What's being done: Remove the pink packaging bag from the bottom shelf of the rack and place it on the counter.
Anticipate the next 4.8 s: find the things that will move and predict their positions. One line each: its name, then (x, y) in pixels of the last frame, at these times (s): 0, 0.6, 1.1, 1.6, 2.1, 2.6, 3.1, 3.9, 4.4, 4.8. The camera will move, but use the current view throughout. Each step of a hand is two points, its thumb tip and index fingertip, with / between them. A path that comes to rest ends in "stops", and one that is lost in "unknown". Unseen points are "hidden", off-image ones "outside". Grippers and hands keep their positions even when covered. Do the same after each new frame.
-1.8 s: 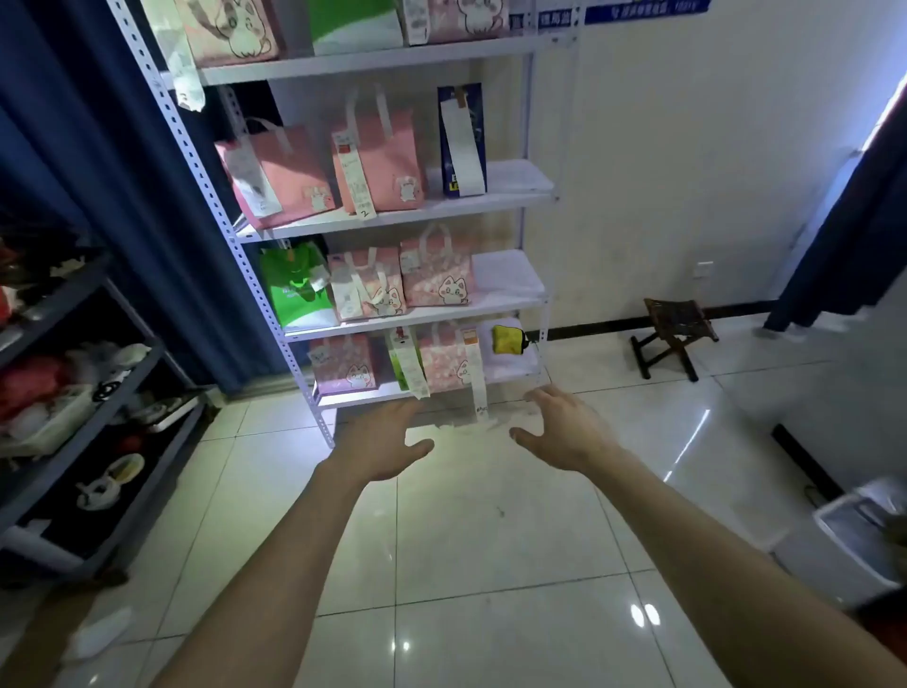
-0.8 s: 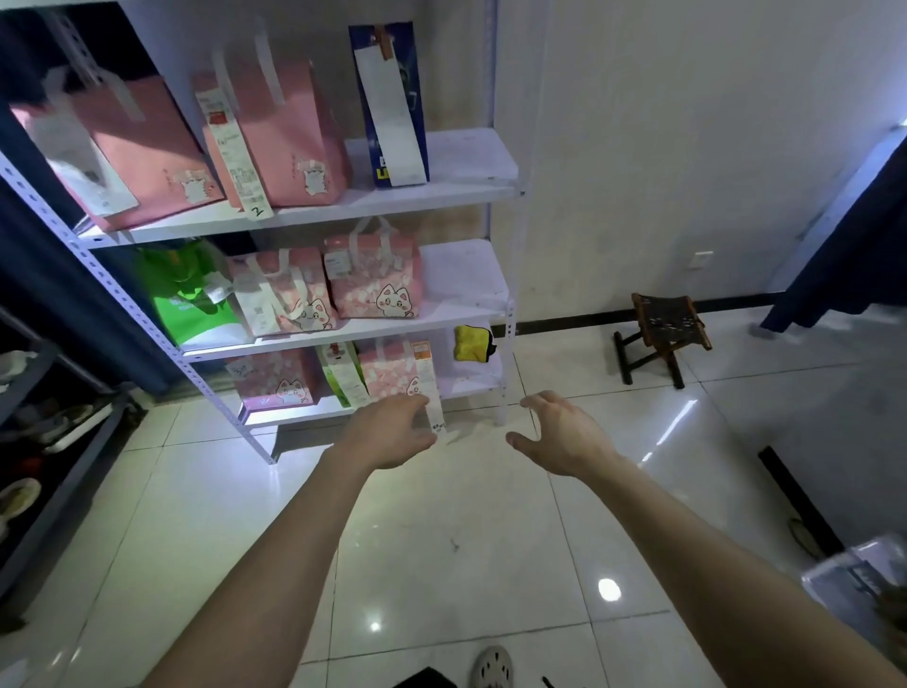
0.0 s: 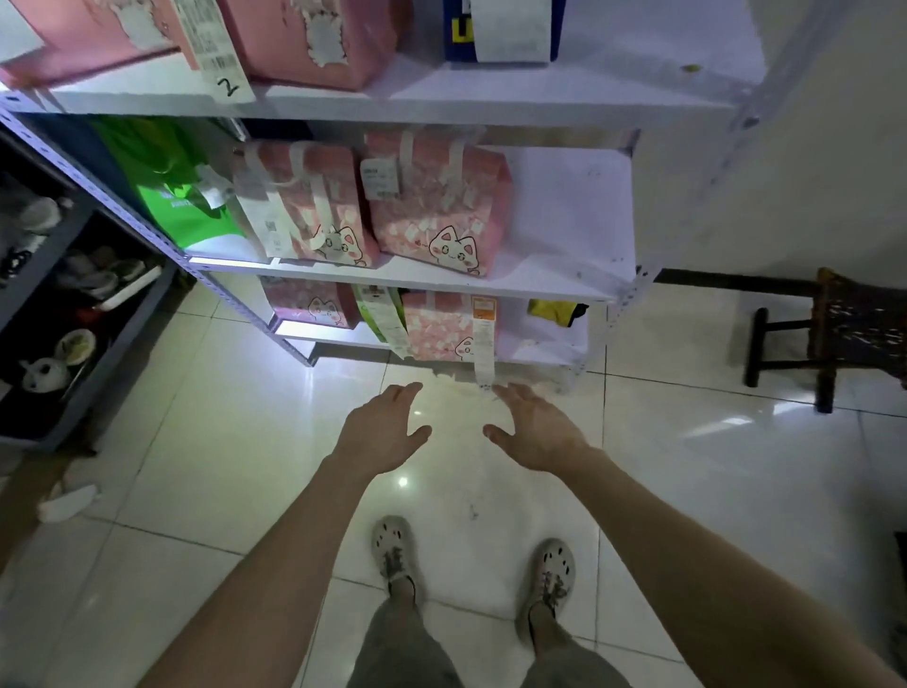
pink cat-print bag with receipt: (448, 326) (448, 326) (451, 325) (454, 386) (503, 408) (643, 438) outside hidden hidden hidden
left hand: (429, 424)/(417, 380) (431, 394)/(416, 361) (424, 363)/(413, 340) (406, 408)/(403, 404) (427, 429)/(427, 420) (541, 404)/(546, 384) outside unknown
right hand: (487, 425)/(500, 384) (467, 377)/(489, 363) (490, 350)/(499, 346) (510, 408)/(508, 405) (583, 433)/(586, 432) (725, 506)/(735, 505) outside unknown

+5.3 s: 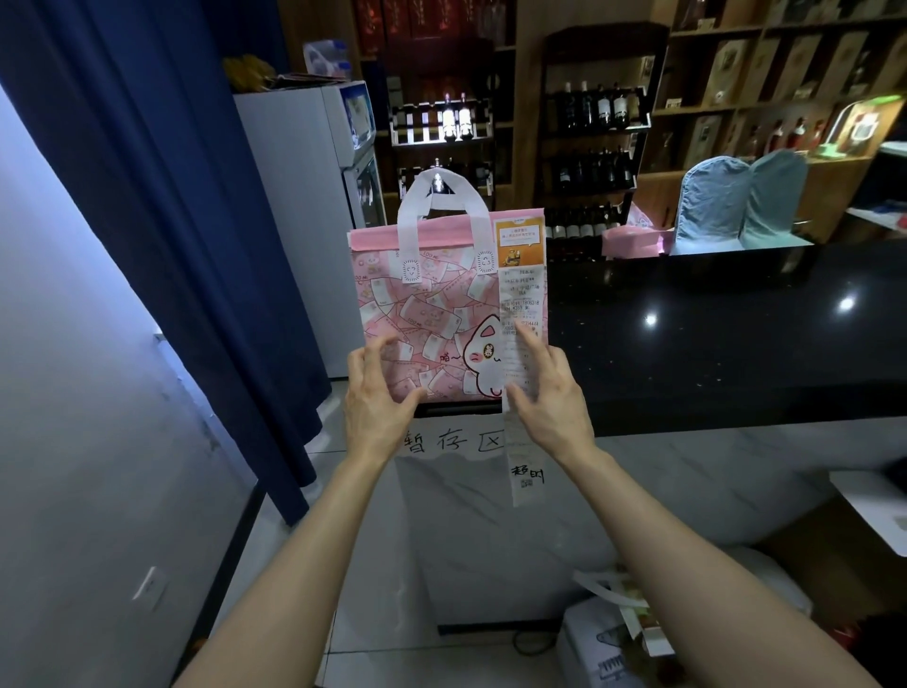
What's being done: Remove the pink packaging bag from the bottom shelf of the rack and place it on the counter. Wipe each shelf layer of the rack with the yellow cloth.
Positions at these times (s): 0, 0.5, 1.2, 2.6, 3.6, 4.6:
left hand: (427, 390)/(398, 338) (403, 396)/(388, 344) (142, 658)/(123, 605) unknown
right hand: (512, 383)/(523, 319) (522, 393)/(535, 334) (251, 588)/(230, 541) outside outside outside

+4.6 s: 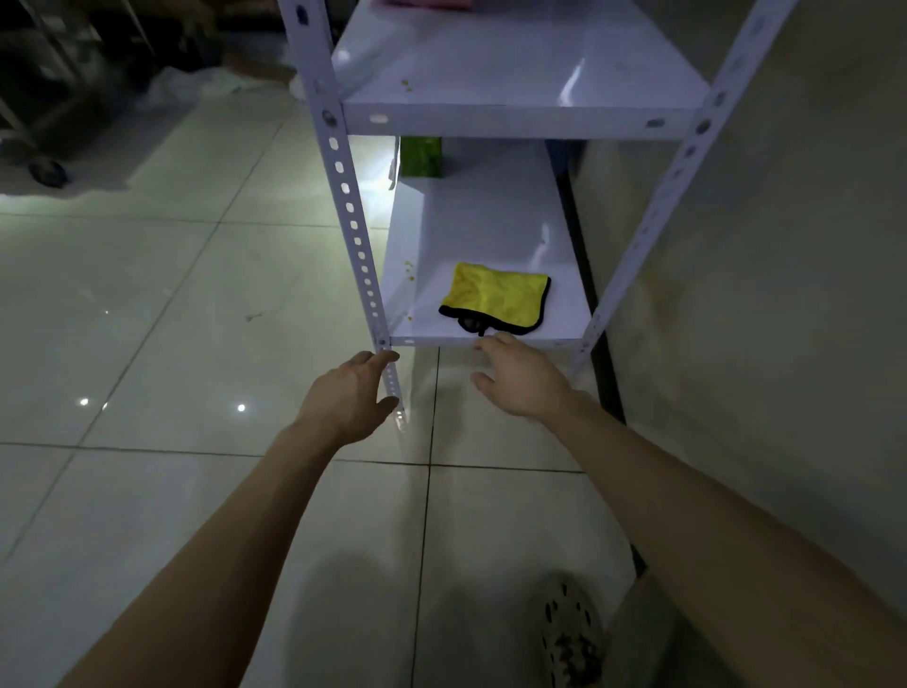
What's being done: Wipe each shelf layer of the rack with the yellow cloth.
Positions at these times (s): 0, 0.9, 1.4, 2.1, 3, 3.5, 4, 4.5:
yellow cloth with black trim: (496, 298) (495, 296) (499, 301) (429, 253) (482, 319) (486, 303) (421, 265) (486, 311)
left hand: (396, 398)/(393, 350) (387, 299)/(334, 257) (376, 245)/(320, 182) (378, 258)/(331, 171) (376, 252)/(330, 160) (376, 253)/(338, 167) (370, 256)/(335, 171) (371, 234)/(324, 174)
right hand: (477, 376)/(480, 344) (461, 332)/(473, 306) (471, 307)/(494, 281) (410, 257)/(408, 236) (467, 331)/(465, 307) (462, 312)/(467, 288) (396, 284)/(391, 264) (466, 324)/(466, 295)

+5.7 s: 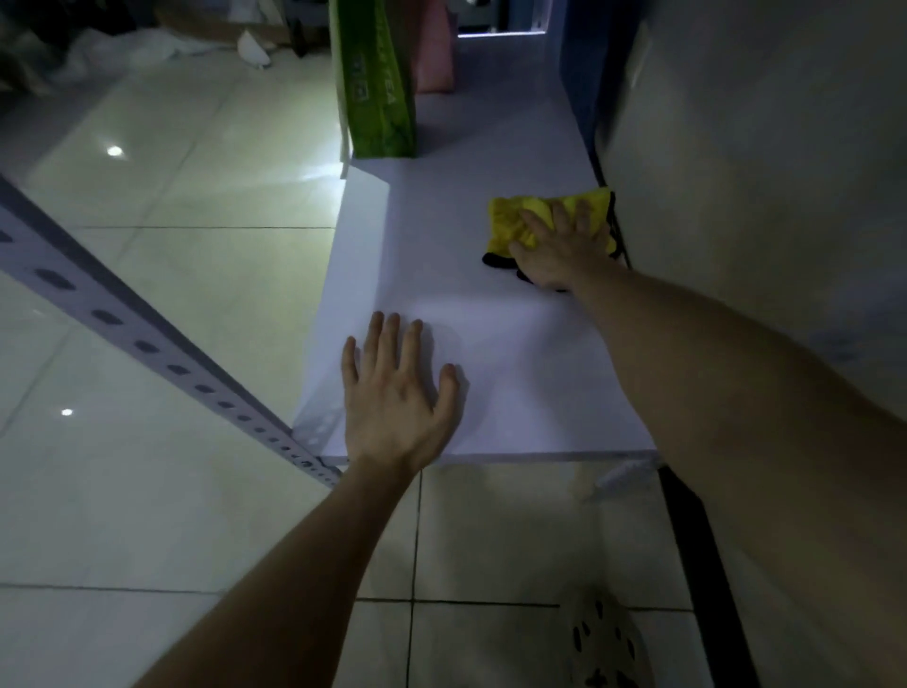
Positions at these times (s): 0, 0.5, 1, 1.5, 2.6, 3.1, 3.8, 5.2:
yellow cloth with black trim: (550, 231) (534, 301) (538, 253) (550, 299) (408, 394) (459, 476) outside outside
left hand: (443, 361)/(406, 322) (444, 362)/(409, 322) (445, 358)/(405, 316) (447, 358)/(407, 317) (266, 414)/(221, 354) (231, 424)/(192, 356) unknown
right hand: (509, 242)/(526, 211) (498, 340)/(506, 290) (499, 270)/(514, 233) (509, 331)/(521, 285) (376, 452)/(367, 384) (470, 482)/(426, 475) outside outside

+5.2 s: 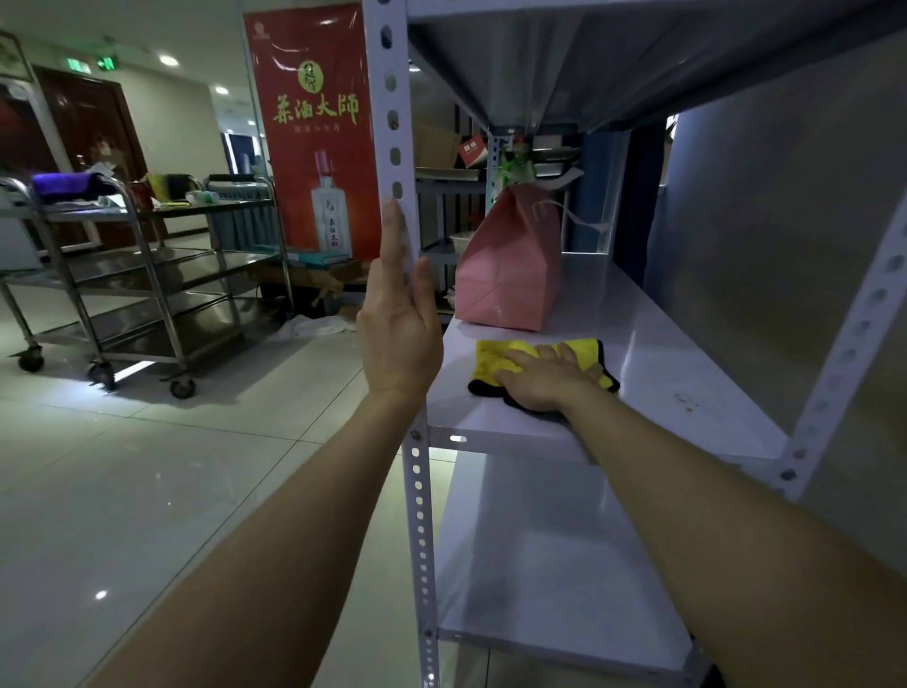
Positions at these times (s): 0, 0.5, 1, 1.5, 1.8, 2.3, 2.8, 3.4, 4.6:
yellow cloth with black trim: (541, 369) (492, 381) (679, 411) (661, 341) (652, 325) (644, 403) (564, 375) (543, 397) (540, 628)
left hand: (418, 255)/(376, 205) (421, 258)/(383, 212) (566, 357)/(541, 340) (534, 379)/(520, 351) (536, 377)/(519, 346) (533, 375)/(515, 345) (418, 328)/(385, 309) (422, 342)/(402, 343) (419, 609)/(417, 567)
right hand: (499, 370)/(510, 346) (462, 393)/(459, 368) (644, 411)/(646, 380) (620, 339)/(636, 322) (608, 329)/(634, 312) (606, 405)/(602, 377) (530, 372)/(534, 351) (512, 405)/(505, 378) (564, 683)/(537, 599)

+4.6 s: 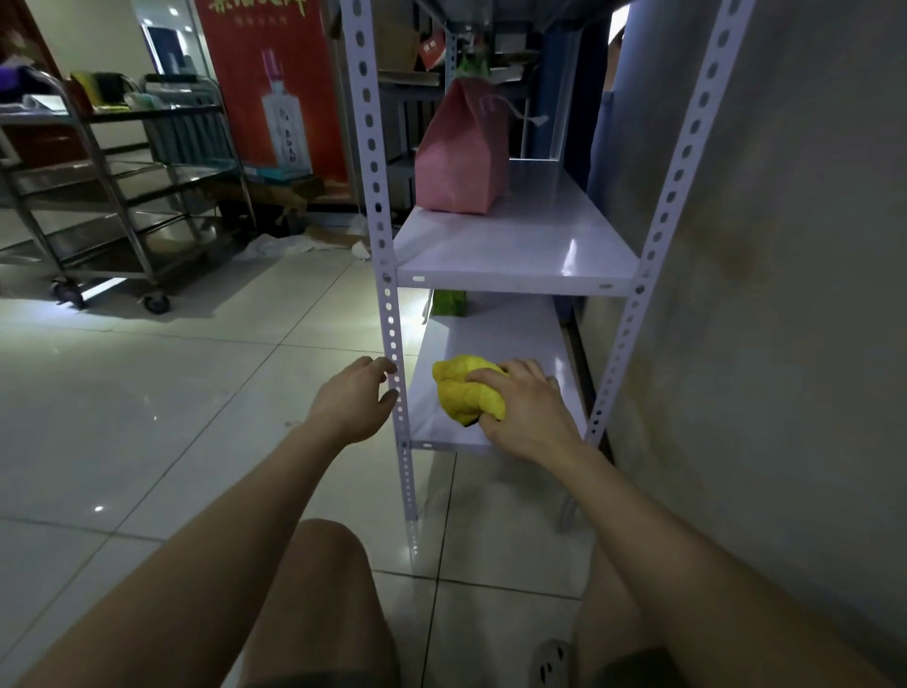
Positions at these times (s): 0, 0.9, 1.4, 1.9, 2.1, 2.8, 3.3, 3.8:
yellow cloth with black trim: (473, 390) (360, 462) (372, 457) (342, 133) outside outside outside outside
left hand: (394, 390)/(391, 370) (322, 483)/(325, 451) (262, 501)/(263, 473) (145, 161)/(174, 152) (153, 28)/(185, 23) outside outside outside
right hand: (487, 416)/(472, 376) (374, 485)/(366, 449) (386, 490)/(376, 449) (340, 153)/(353, 124) outside outside outside outside

